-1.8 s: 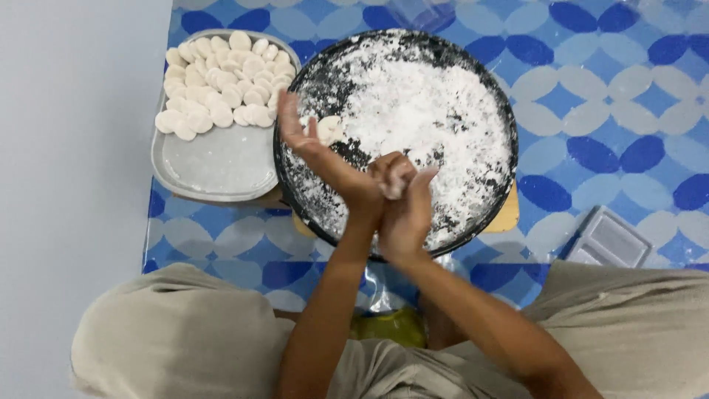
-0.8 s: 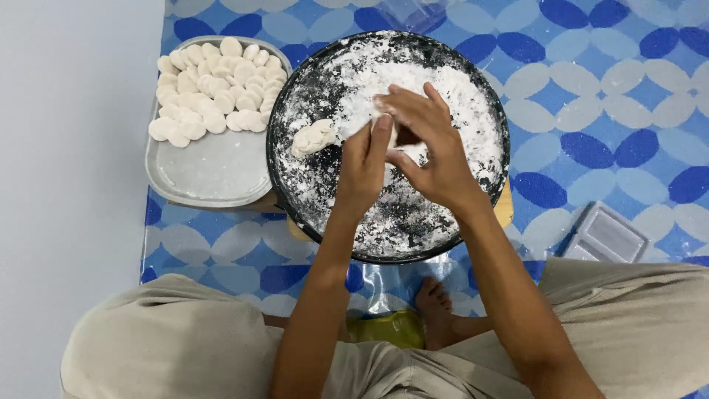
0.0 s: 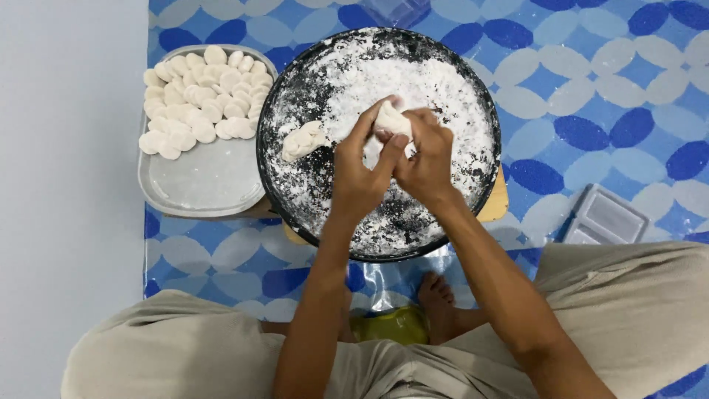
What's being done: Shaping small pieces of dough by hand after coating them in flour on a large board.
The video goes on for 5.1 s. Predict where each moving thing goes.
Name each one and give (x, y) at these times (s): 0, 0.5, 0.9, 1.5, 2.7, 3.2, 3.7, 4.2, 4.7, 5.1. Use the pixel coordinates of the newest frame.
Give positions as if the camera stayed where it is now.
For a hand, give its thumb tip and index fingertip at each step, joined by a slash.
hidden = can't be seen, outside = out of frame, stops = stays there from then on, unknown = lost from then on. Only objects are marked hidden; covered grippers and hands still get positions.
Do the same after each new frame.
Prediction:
smooth piece of white dough: (393, 121) (341, 121) (395, 145) (400, 131) (363, 153) (353, 144) (342, 135) (350, 139) (359, 142) (391, 135)
left hand: (402, 142)/(376, 105) (339, 124)/(337, 102) (390, 152)/(405, 127) (409, 142)/(397, 121) (332, 150)/(336, 133) (385, 151)/(360, 117) (348, 139)/(347, 117) (334, 138)/(350, 109) (366, 136)/(371, 123) (385, 136)/(401, 124)
right hand: (387, 130)/(384, 129) (387, 122)/(397, 66) (417, 134)/(372, 127) (473, 119)/(404, 74) (384, 139)/(348, 125) (453, 110)/(417, 141) (370, 154)/(344, 92) (346, 173)/(348, 92) (346, 168)/(344, 122) (389, 118)/(385, 127)

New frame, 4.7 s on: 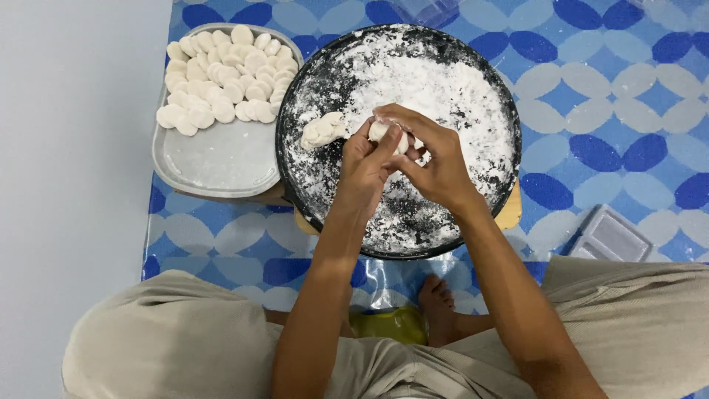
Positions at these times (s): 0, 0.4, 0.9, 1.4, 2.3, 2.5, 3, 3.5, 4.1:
smooth piece of white dough: (389, 136) (420, 133) (386, 135) (404, 133) (415, 128) (417, 130) (392, 153) (393, 154) (400, 168)
left hand: (398, 131)/(402, 118) (416, 133)/(430, 123) (390, 132)/(392, 114) (418, 140)/(419, 153) (416, 128)/(435, 131) (431, 138)/(449, 150) (379, 128)/(385, 126) (416, 139)/(398, 123) (393, 138)/(412, 165)
right hand: (374, 161)/(377, 114) (421, 116)/(414, 125) (385, 149)/(374, 119) (395, 127)/(410, 114) (409, 128)/(405, 115) (407, 131)/(409, 110) (410, 159)/(408, 85) (474, 109)/(415, 83) (471, 112)/(414, 86)

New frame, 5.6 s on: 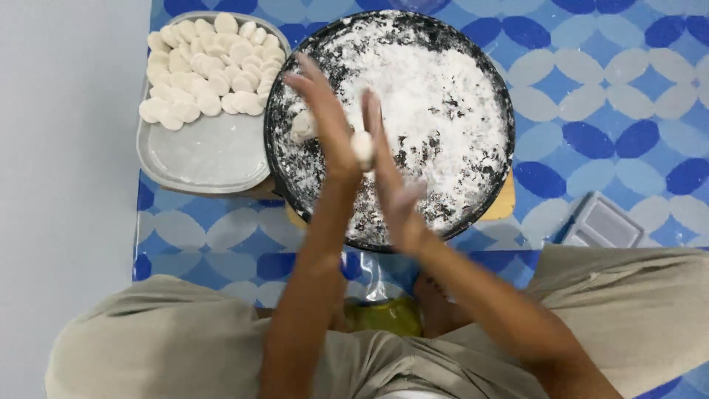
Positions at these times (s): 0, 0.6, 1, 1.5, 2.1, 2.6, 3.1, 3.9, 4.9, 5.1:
smooth piece of white dough: (362, 150) (366, 142) (368, 137) (412, 124) (419, 131) (416, 130) (413, 129) hidden (410, 121) (376, 132)
left hand: (337, 136)/(319, 68) (384, 105)/(362, 59) (329, 79)/(322, 31) (424, 122)/(424, 110) (416, 122)/(379, 79) (341, 82)/(353, 48) (415, 122)/(410, 89) (397, 118)/(376, 56) (376, 109)/(371, 62) (344, 88)/(341, 43)
right hand: (426, 187)/(389, 94) (468, 117)/(416, 72) (429, 165)/(393, 90) (500, 34)/outside (461, 52)/(427, 14) (425, 115)/(395, 53) (501, 17)/outside (448, 61)/(413, 33) (461, 74)/(406, 37) (473, 59)/(411, 34)

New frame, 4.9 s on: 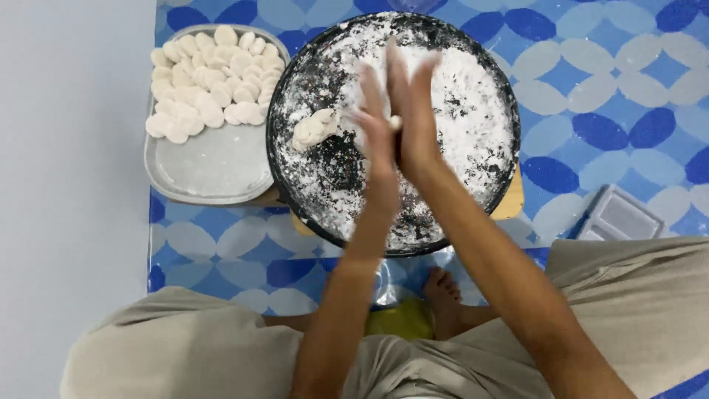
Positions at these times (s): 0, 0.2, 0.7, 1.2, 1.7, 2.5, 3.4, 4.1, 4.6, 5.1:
smooth piece of white dough: (394, 123) (362, 136) (361, 132) (358, 125) (319, 114) (338, 110) (341, 120) (388, 79) (375, 136) (330, 133)
left hand: (358, 114)/(353, 65) (323, 96)/(321, 48) (351, 121)/(360, 100) (342, 126)/(355, 86) (300, 107)/(328, 54) (284, 100)/(324, 90) (315, 113)/(308, 84) (336, 128)/(363, 74) (317, 108)/(340, 66) (359, 110)/(330, 73)
right hand: (438, 74)/(386, 37) (450, 58)/(392, 33) (471, 40)/(388, 27) (414, 84)/(400, 38) (377, 136)/(383, 67) (422, 65)/(336, 73) (355, 129)/(359, 116) (357, 106)/(375, 37) (344, 160)/(351, 83) (366, 117)/(358, 69)

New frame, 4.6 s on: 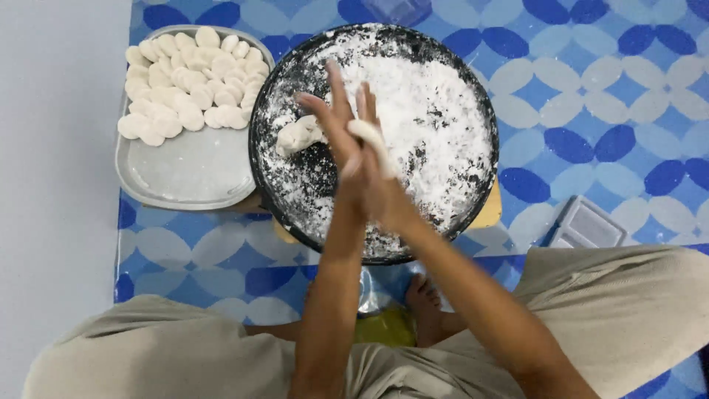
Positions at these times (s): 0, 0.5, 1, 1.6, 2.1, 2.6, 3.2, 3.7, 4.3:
smooth piece of white dough: (372, 142) (326, 138) (347, 138) (335, 157) (351, 124) (339, 129) (363, 143) (353, 142) hidden
left hand: (315, 112)/(337, 71) (355, 115)/(327, 77) (369, 127)/(370, 99) (305, 117)/(329, 74) (337, 116)/(350, 74) (317, 114)/(335, 83) (324, 120)/(348, 97) (346, 128)/(355, 119) (339, 136)/(348, 108)
right hand: (344, 166)/(350, 89) (366, 123)/(355, 75) (435, 41)/outside (365, 181)/(353, 96) (394, 110)/(362, 65) (444, 83)/(393, 63) (398, 113)/(385, 110) (382, 144)/(363, 134) (453, 116)/(392, 70)

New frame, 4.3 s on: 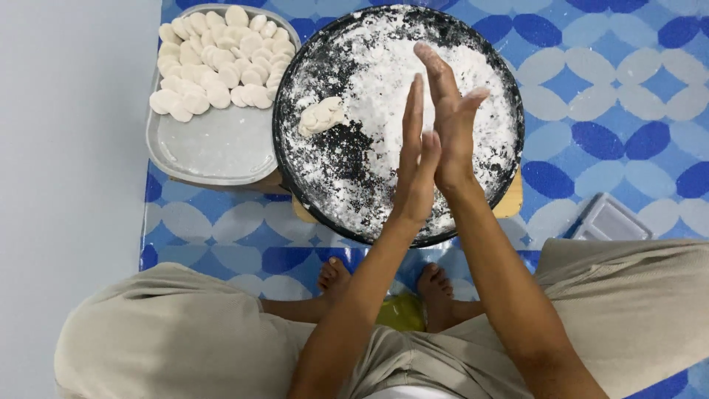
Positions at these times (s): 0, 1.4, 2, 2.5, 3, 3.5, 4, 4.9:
smooth piece of white dough: hidden (389, 91) hidden hidden (409, 102) (364, 131) (412, 89) (336, 80)
left hand: (362, 115)/(371, 89) (379, 94)/(374, 53) (406, 98)/(409, 64) (380, 75)/(376, 32) (432, 99)/(422, 69) (333, 99)/(342, 55) (399, 91)/(394, 55) (344, 67)/(338, 45)
right hand: (478, 95)/(417, 50) (440, 80)/(404, 40) (456, 44)/(435, 16) (465, 97)/(420, 46) (496, 8)/outside (426, 109)/(389, 55) (470, 25)/(421, 11) (393, 113)/(397, 68)

